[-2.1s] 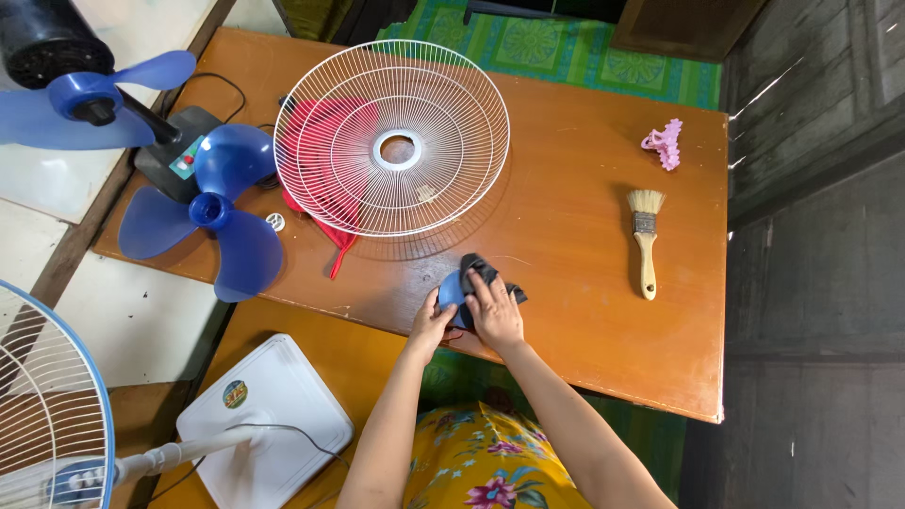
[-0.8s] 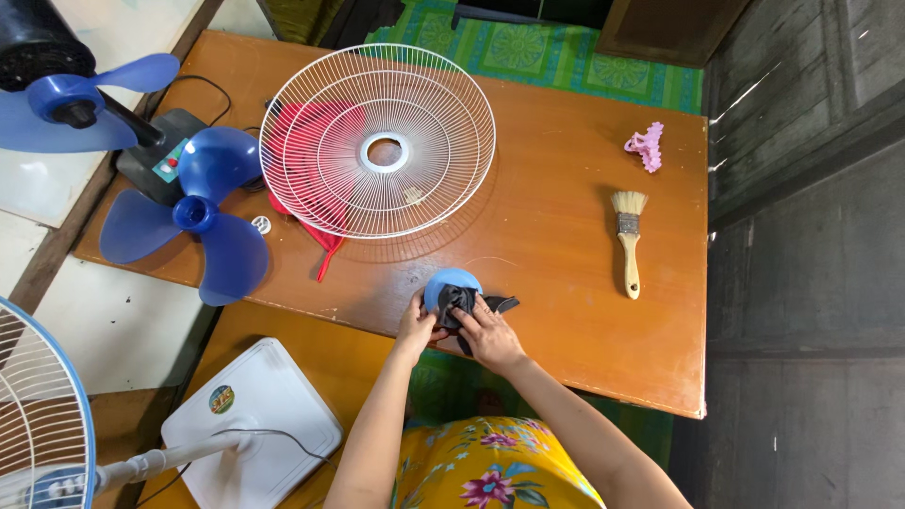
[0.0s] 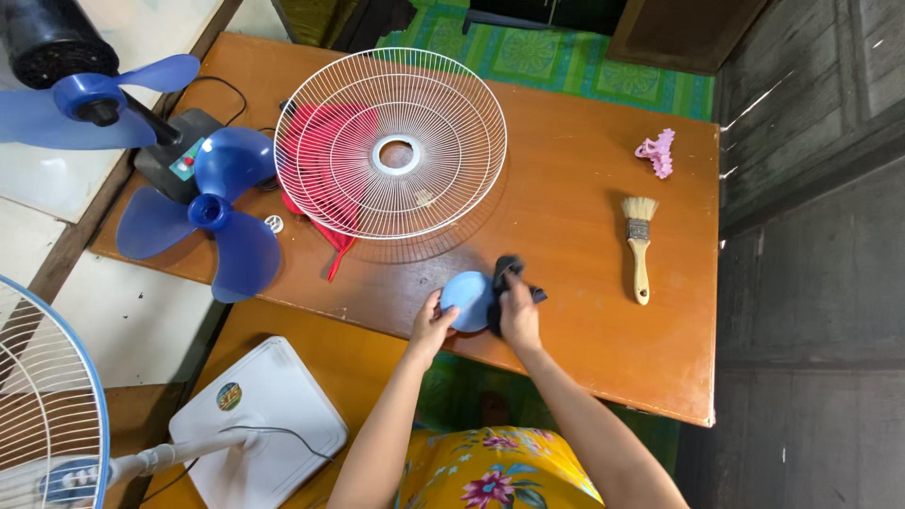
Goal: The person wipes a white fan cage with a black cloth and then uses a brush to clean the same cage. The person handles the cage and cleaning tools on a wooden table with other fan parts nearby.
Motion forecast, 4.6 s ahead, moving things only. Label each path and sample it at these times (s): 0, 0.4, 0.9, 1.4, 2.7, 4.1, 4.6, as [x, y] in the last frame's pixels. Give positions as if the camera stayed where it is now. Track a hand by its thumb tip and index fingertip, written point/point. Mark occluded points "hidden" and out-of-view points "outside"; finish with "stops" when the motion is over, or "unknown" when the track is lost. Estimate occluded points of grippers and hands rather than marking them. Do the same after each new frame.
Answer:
white wire fan cage: [396, 154] [396, 154] [396, 154] [396, 154] [396, 154] [503, 244] [498, 245]
black cloth: [511, 287] [489, 280] [503, 291] [523, 281] [585, 290] [680, 310] [594, 277]
round light blue fan cap: [468, 301] [486, 298] [513, 293] [485, 290] [306, 266] stops
left hand: [456, 308]/[449, 290] [489, 295]/[480, 295] [504, 309]/[493, 299] [481, 316]/[475, 297] [386, 244]/[387, 245] [428, 315]/[429, 304] [433, 292]/[394, 263]
right hand: [506, 291]/[507, 269] [510, 261]/[502, 268] [540, 275]/[497, 276] [513, 284]/[522, 273] [578, 291]/[601, 283] [674, 311]/[704, 312] [600, 282]/[613, 270]

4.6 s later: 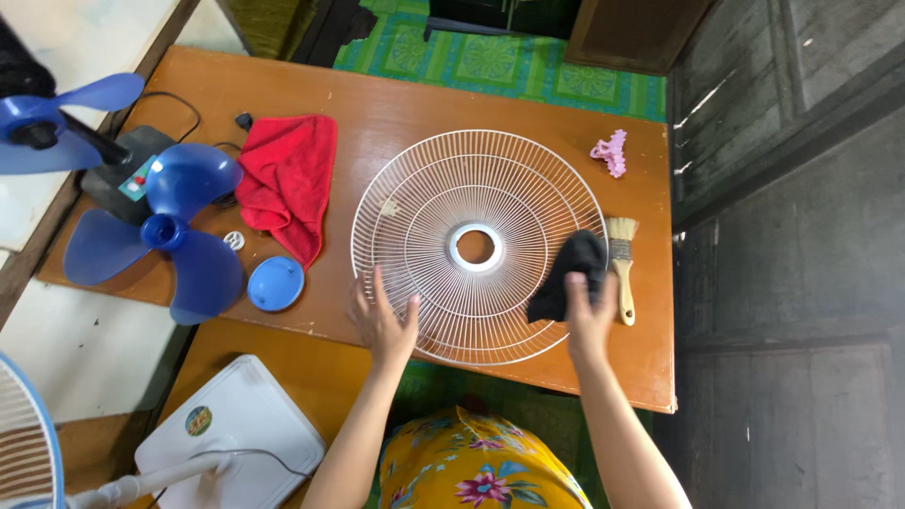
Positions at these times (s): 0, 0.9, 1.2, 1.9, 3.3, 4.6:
black cloth: [570, 274] [468, 293] [458, 280] [506, 274] [435, 314] [481, 270]
left hand: [412, 298]/[371, 272] [382, 305]/[355, 282] [382, 303]/[358, 281] [378, 297]/[357, 281] [374, 299]/[365, 295] [390, 287]/[376, 265]
right hand: [576, 278]/[588, 266] [469, 312]/[453, 286] [468, 290]/[441, 274] [508, 299]/[482, 281] [434, 340]/[423, 314] [486, 285]/[474, 263]

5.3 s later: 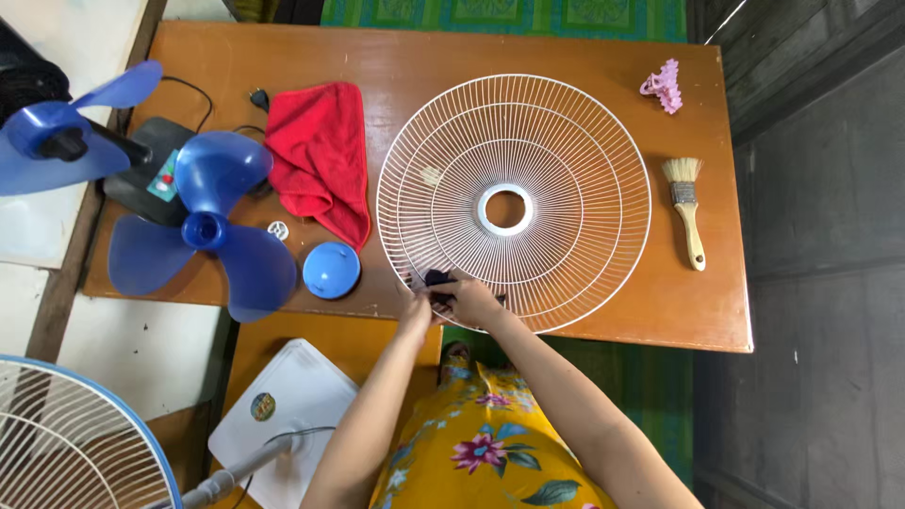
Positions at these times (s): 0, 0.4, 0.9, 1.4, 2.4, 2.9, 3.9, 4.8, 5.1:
white wire fan cage: [505, 209] [493, 204] [502, 220] [508, 226] [500, 210] [501, 211] [501, 226] [490, 230] [492, 230]
black cloth: [445, 290] [505, 296] [508, 280] [493, 271] [479, 247] [521, 252] [504, 328] [539, 243] [513, 266]
left hand: [423, 285]/[418, 278] [396, 273]/[400, 269] [394, 274]/[378, 264] [403, 278]/[388, 267] [441, 304]/[419, 288] [440, 304]/[419, 290] [406, 282]/[398, 277] [473, 337]/[462, 323] [470, 335]/[463, 324]
right hand: [452, 302]/[431, 289] [508, 311]/[492, 297] [515, 278]/[511, 256] [499, 293]/[480, 268] [487, 262]/[467, 245] [529, 270]/[509, 253] [522, 340]/[499, 336] [540, 253]/[540, 245] [523, 291]/[507, 277]

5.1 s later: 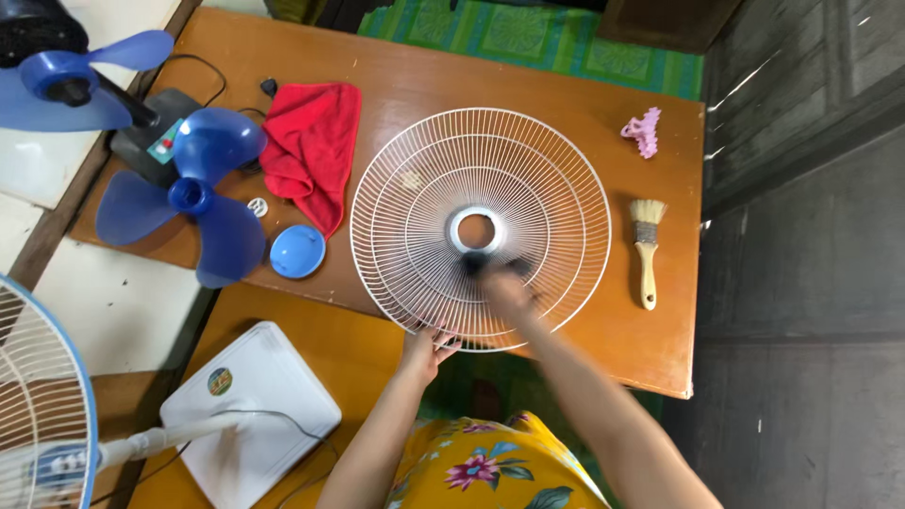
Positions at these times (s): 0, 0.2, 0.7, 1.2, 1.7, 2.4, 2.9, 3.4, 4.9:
black cloth: [489, 266] [492, 260] [456, 297] [535, 265] [499, 301] [465, 325] [588, 273] [475, 294] [438, 302]
left hand: [436, 324]/[433, 314] [435, 324]/[431, 312] [427, 321]/[429, 313] [409, 299]/[407, 304] [421, 312]/[416, 302] [402, 301]/[410, 301] [383, 289]/[376, 296] [439, 330]/[440, 322] [389, 298]/[384, 290]
right hand: [494, 291]/[482, 276] [512, 298]/[490, 273] [463, 320]/[442, 307] [551, 256]/[552, 241] [514, 324]/[498, 307] [471, 360]/[474, 333] [591, 272]/[600, 267] [475, 321]/[455, 301] [442, 331]/[427, 323]

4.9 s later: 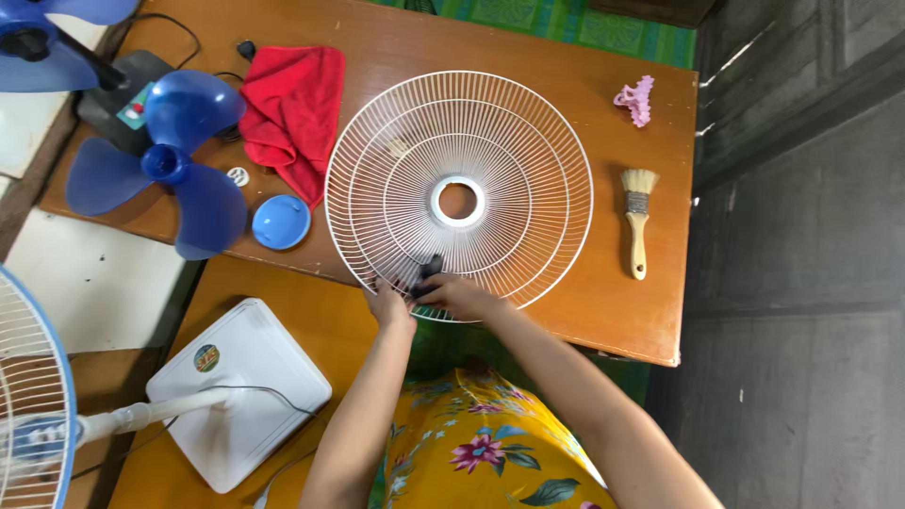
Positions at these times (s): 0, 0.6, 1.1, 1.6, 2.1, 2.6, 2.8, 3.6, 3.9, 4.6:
white wire fan cage: [457, 201] [462, 202] [459, 202] [462, 202] [463, 205] [465, 208] [465, 202] [466, 205] [471, 211] [475, 210]
black cloth: [428, 280] [448, 283] [538, 246] [499, 278] [461, 275] [463, 271] [491, 232] [486, 239] [486, 277] [474, 269]
left hand: [379, 277]/[373, 269] [376, 277]/[372, 269] [345, 267]/[345, 264] [399, 291]/[386, 280] [387, 287]/[379, 277] [391, 286]/[382, 273] [393, 286]/[383, 271] [407, 294]/[377, 273] [398, 289]/[372, 267] [399, 287]/[373, 263]
right hand: [432, 309]/[417, 302] [453, 307]/[442, 301] [553, 229]/[553, 211] [513, 293]/[498, 291] [466, 302]/[448, 295] [451, 297]/[434, 281] [491, 246]/[510, 245] [485, 239]/[474, 217] [487, 288]/[466, 278] [483, 284]/[462, 268]

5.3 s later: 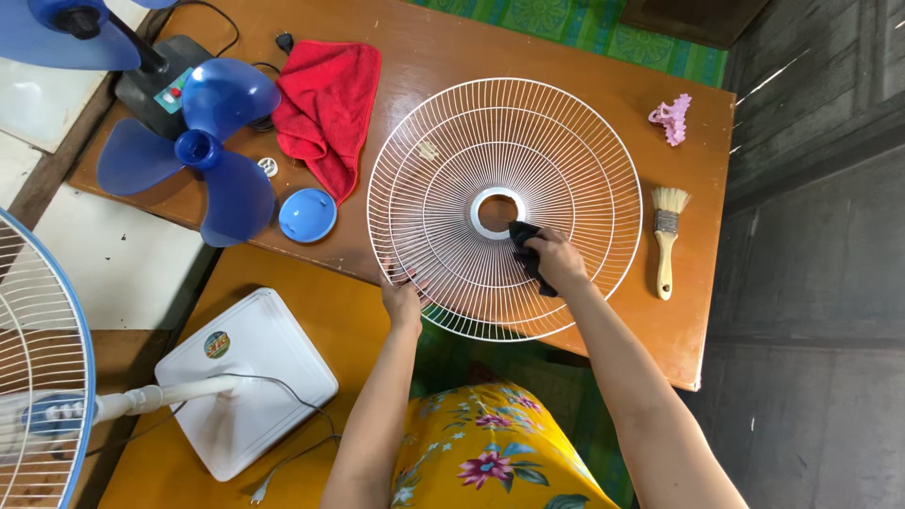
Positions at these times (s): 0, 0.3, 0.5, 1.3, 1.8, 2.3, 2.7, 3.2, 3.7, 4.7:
black cloth: [530, 250] [493, 265] [559, 233] [531, 234] [547, 231] [566, 242] [506, 281] [481, 299] [530, 277] [529, 265]
left hand: [413, 284]/[388, 258] [411, 281]/[388, 257] [413, 287]/[389, 260] [412, 281]/[386, 257] [414, 285]/[388, 260] [412, 286]/[388, 258] [411, 283]/[385, 255] [407, 273]/[386, 252] [379, 270]/[380, 267] [398, 268]/[388, 252]
right hand: [536, 257]/[521, 243] [509, 297]/[489, 282] [562, 246]/[556, 225] [523, 256]/[519, 245] [539, 255]/[534, 231] [563, 271]/[551, 260] [528, 308]/[495, 301] [473, 328]/[455, 325] [524, 305]/[514, 295] [547, 268]/[538, 256]

